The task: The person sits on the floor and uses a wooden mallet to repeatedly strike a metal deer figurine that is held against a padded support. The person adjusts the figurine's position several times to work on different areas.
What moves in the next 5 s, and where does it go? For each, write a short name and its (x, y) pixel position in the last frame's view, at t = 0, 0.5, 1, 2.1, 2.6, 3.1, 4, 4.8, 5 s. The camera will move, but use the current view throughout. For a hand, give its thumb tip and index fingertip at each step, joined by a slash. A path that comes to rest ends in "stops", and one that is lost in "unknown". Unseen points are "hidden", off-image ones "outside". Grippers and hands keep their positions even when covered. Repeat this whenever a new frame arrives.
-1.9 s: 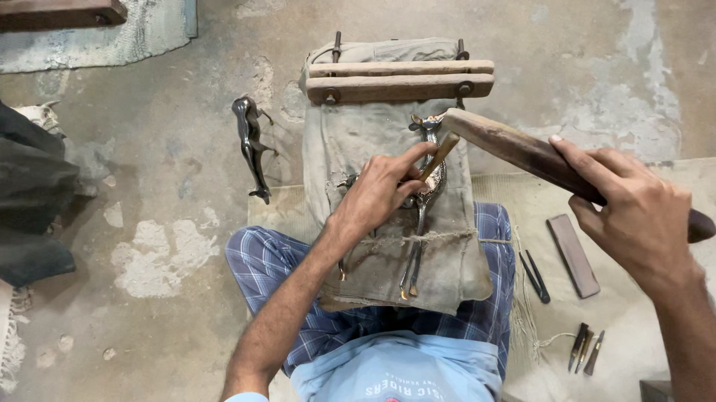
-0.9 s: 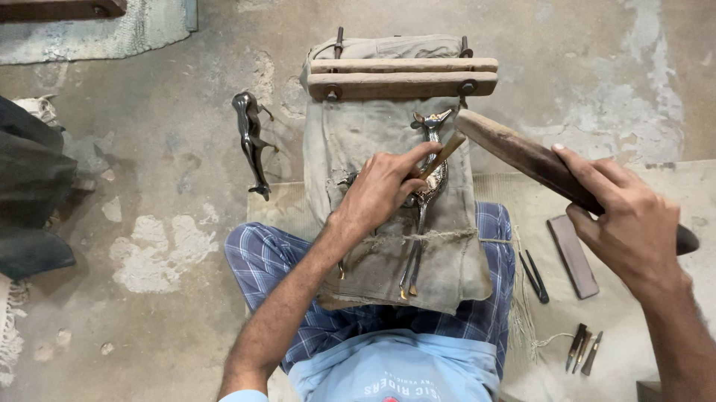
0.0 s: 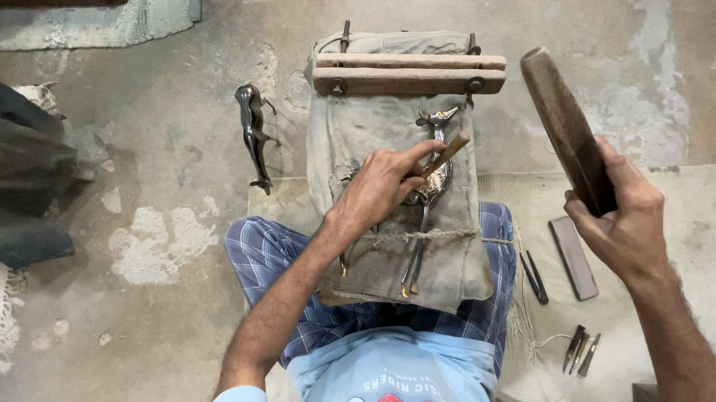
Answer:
wooden mallet stick: (573, 140) (570, 137) (566, 135) (563, 167) (564, 165) (566, 162) (556, 151) (559, 158) (548, 137)
small brass-coloured chisel: (445, 155) (443, 153) (440, 152) (438, 156) (438, 157) (438, 157) (434, 158) (429, 163) (427, 159)
left hand: (423, 185)/(442, 142) (424, 183)/(439, 141) (422, 184)/(437, 143) (419, 185)/(436, 145) (418, 184)/(435, 144) (417, 186)/(434, 147) (417, 188)/(431, 146) (412, 189)/(428, 147) (411, 186)/(425, 145)
right hand: (573, 200)/(579, 141) (571, 200)/(574, 141) (573, 200)/(570, 139) (578, 195)/(566, 139) (580, 193)/(567, 137) (583, 190)/(570, 133) (584, 189)/(573, 137) (580, 183)/(560, 133) (577, 183)/(558, 128)

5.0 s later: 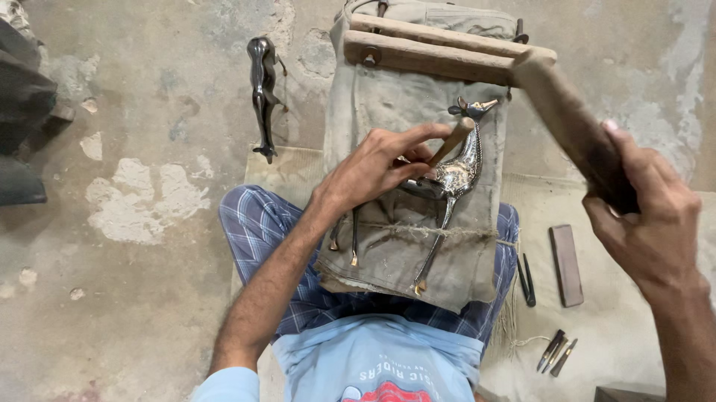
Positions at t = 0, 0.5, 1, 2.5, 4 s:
wooden mallet stick: (584, 140) (597, 137) (589, 156) (598, 140) (576, 163)
right hand: (601, 192)/(600, 132) (615, 188)/(617, 120) (605, 191)/(614, 126) (612, 181)/(636, 130) (595, 192)/(599, 134)

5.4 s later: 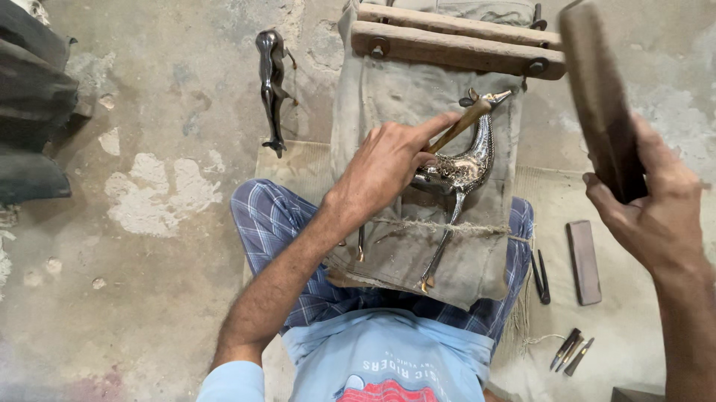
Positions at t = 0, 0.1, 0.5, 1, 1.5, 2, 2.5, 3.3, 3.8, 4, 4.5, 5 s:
wooden mallet stick: (604, 106) (588, 141) (609, 100) (603, 96) (584, 114) (583, 97) (601, 50) (576, 57) (577, 51) (569, 53) (565, 56) (557, 63)
small brass-coloured chisel: (458, 128) (457, 127) (458, 127) (454, 124) (446, 122) (434, 121) (428, 118) (421, 119) (420, 120) (418, 120) stops
left hand: (424, 152)/(454, 111) (425, 154)/(452, 110) (432, 157)/(453, 113) (430, 157)/(448, 109) (425, 158)/(440, 105) (422, 158)/(429, 107) (419, 159)/(422, 108) (417, 161)/(414, 107) (414, 162)/(412, 110) (414, 162)/(410, 111) stops
right hand: (594, 180)/(605, 116) (600, 179)/(607, 114) (598, 174)/(612, 107) (598, 166)/(618, 100) (599, 161)/(606, 91) (607, 143)/(604, 65) (613, 123)/(616, 39) (603, 123)/(572, 45) (612, 120)/(575, 41) (607, 114)/(579, 32) (604, 116)/(570, 35) (602, 123)/(566, 45)

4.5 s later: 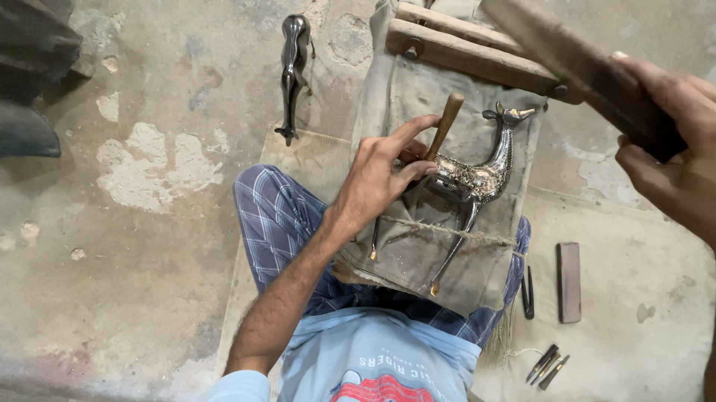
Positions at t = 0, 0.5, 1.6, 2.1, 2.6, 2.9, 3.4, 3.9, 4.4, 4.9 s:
wooden mallet stick: (602, 85) (592, 91) (573, 130) (569, 129) (571, 125) (582, 111) (580, 105) (575, 114) (560, 146) (559, 165)
small brass-coloured chisel: (444, 127) (443, 129) (438, 132) (436, 134) (437, 134) (436, 136) (435, 140) (435, 143) (433, 145) (429, 146)
left hand: (435, 169)/(438, 117) (433, 170)/(436, 118) (427, 172)/(432, 122) (423, 173)/(431, 124) (422, 173)/(432, 122) (422, 175)/(430, 125) (422, 178)/(432, 123) (420, 180)/(433, 129) (416, 181)/(430, 129) (415, 182)/(428, 130)
right hand: (627, 147)/(612, 66) (624, 154)/(605, 75) (616, 163)/(585, 93) (607, 163)/(584, 94) (599, 164)/(590, 90) (600, 168)/(601, 92) (594, 174)/(592, 100) (586, 189)/(585, 113) (576, 194)/(569, 125) (570, 194)/(568, 127)

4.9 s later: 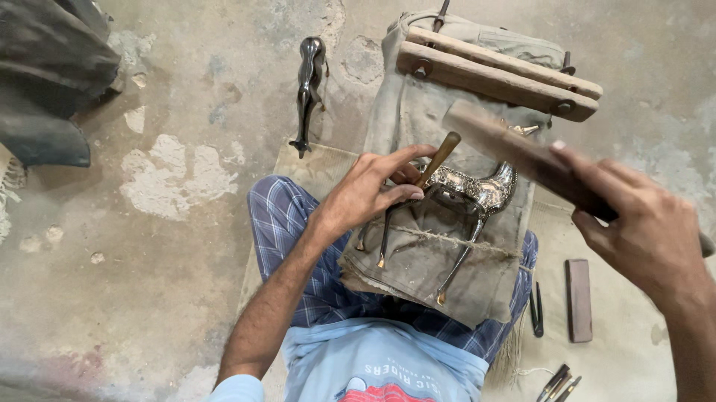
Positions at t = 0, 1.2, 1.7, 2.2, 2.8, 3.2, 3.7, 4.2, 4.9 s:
wooden mallet stick: (565, 181) (564, 183) (563, 179) (654, 250) (640, 214) (658, 218) (660, 231) (662, 229) (640, 232)
small brass-coloured chisel: (437, 160) (433, 163) (430, 162) (481, 140) (537, 180) (533, 185) (531, 182) (527, 180) (528, 175)
left hand: (423, 194)/(437, 145) (417, 195)/(432, 147) (414, 193)/(429, 147) (473, 182)/(483, 128) (507, 204)/(542, 165) (501, 203)/(544, 172) (497, 201)/(538, 172) (496, 200)/(536, 170) (498, 198)/(537, 163)
right hand: (578, 210)/(574, 144) (573, 215)/(565, 155) (564, 216)/(565, 146) (535, 270)/(559, 250) (604, 265)/(648, 222) (637, 257)/(688, 215) (645, 268)/(682, 220) (649, 279)/(694, 220) (645, 275)/(667, 220)

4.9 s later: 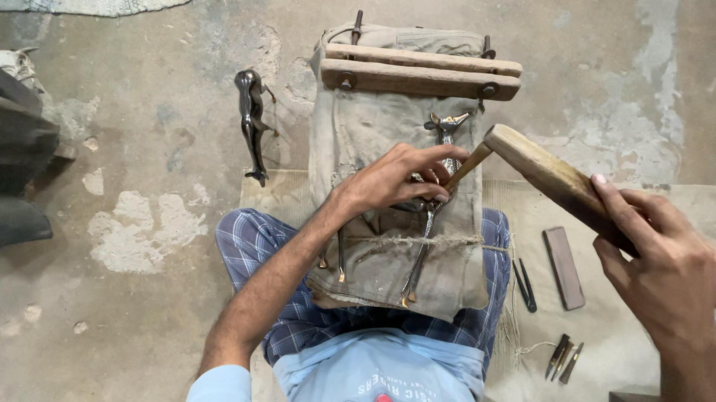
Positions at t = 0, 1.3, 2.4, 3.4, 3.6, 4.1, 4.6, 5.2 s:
wooden mallet stick: (584, 201) (574, 210) (559, 199) (554, 199) (557, 198) (567, 197) (544, 200) (559, 184)
left hand: (445, 196)/(471, 156) (439, 192)/(464, 159) (436, 181)/(469, 157) (434, 175)/(465, 155) (435, 176)/(465, 154) (434, 177)/(464, 154) (430, 173)/(460, 151) (431, 177)/(463, 143)
right hand: (602, 242)/(602, 185) (575, 243)/(581, 187) (547, 241)/(573, 194) (546, 237)/(573, 190) (547, 237)/(577, 190) (544, 234)/(582, 186) (542, 245)/(557, 188) (544, 229)/(576, 178)

